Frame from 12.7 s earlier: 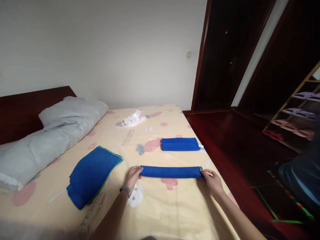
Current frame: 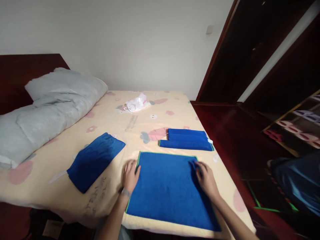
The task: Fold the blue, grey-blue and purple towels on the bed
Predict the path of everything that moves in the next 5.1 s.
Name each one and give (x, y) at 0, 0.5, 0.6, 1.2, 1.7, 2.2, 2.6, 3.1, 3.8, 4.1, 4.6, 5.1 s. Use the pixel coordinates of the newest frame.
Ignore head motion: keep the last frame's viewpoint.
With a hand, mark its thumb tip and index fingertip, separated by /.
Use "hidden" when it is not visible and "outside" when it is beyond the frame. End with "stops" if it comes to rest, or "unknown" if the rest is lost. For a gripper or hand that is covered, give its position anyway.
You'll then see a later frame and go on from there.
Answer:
left hand: (139, 166)/(139, 161) (127, 218)/(135, 208) (125, 219)/(133, 212) (128, 207)/(129, 205) (131, 194)/(132, 195) (129, 202)/(131, 201) (130, 205)/(131, 204) (126, 214)/(129, 203) (143, 223)/(144, 205) (133, 225)/(134, 209) (129, 218)/(137, 208) (130, 204)/(132, 200)
right hand: (198, 171)/(195, 165) (216, 239)/(205, 219) (218, 237)/(207, 223) (218, 223)/(211, 214) (213, 212)/(210, 208) (218, 213)/(216, 213) (215, 217)/(214, 215) (221, 224)/(220, 214) (186, 232)/(181, 214) (207, 232)/(201, 212) (217, 229)/(211, 215) (218, 214)/(214, 207)

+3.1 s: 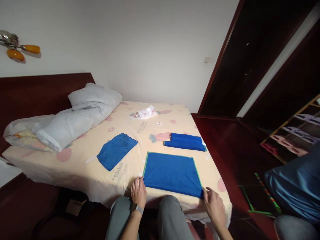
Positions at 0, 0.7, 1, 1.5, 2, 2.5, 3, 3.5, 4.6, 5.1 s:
left hand: (142, 183)/(143, 178) (152, 191)/(153, 181) (145, 192)/(146, 183) (143, 187)/(148, 182) (144, 178)/(145, 177) (143, 174)/(144, 171) (143, 175)/(145, 172) (163, 186)/(168, 179) (144, 179)/(150, 174) (145, 172)/(146, 170)
right hand: (205, 191)/(207, 190) (182, 199)/(179, 187) (197, 200)/(194, 189) (204, 199)/(201, 192) (205, 190)/(204, 188) (203, 185)/(201, 185) (200, 186)/(201, 184) (185, 192)/(181, 182) (203, 191)/(199, 183) (200, 182)/(200, 180)

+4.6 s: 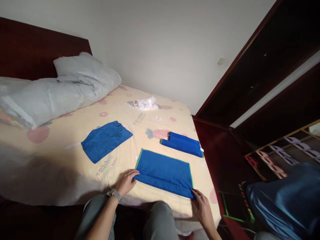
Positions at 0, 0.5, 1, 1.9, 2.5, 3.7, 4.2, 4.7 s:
blue towel with green trim: (165, 173) (163, 171) (163, 173) (162, 173) (165, 170) (166, 166) (167, 165) (168, 164)
left hand: (133, 179)/(141, 174) (136, 171)/(138, 168) (134, 170)/(137, 168) (136, 168)/(137, 165) (153, 181)/(158, 172) (139, 162)/(139, 159) (139, 160)/(139, 158) (155, 173)/(161, 166)
right hand: (195, 199)/(191, 190) (195, 191)/(194, 188) (195, 193)/(195, 193) (194, 191)/(196, 189) (175, 195)/(175, 182) (193, 180)/(191, 181) (194, 180)/(193, 176) (173, 181)/(174, 170)

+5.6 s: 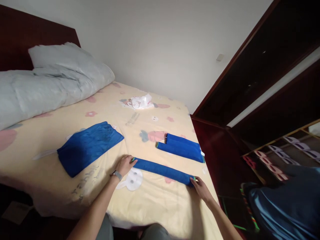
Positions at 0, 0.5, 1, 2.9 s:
blue towel with green trim: (162, 171) (169, 170) (189, 155) (184, 166)
grey-blue towel: (90, 147) (90, 147) (90, 147) (94, 183)
left hand: (137, 160)/(132, 164) (141, 155)/(137, 156) (160, 148)/(156, 146) (116, 195)/(117, 199)
right hand: (190, 177)/(191, 179) (192, 175)/(191, 178) (208, 162)/(209, 164) (130, 225)/(121, 231)

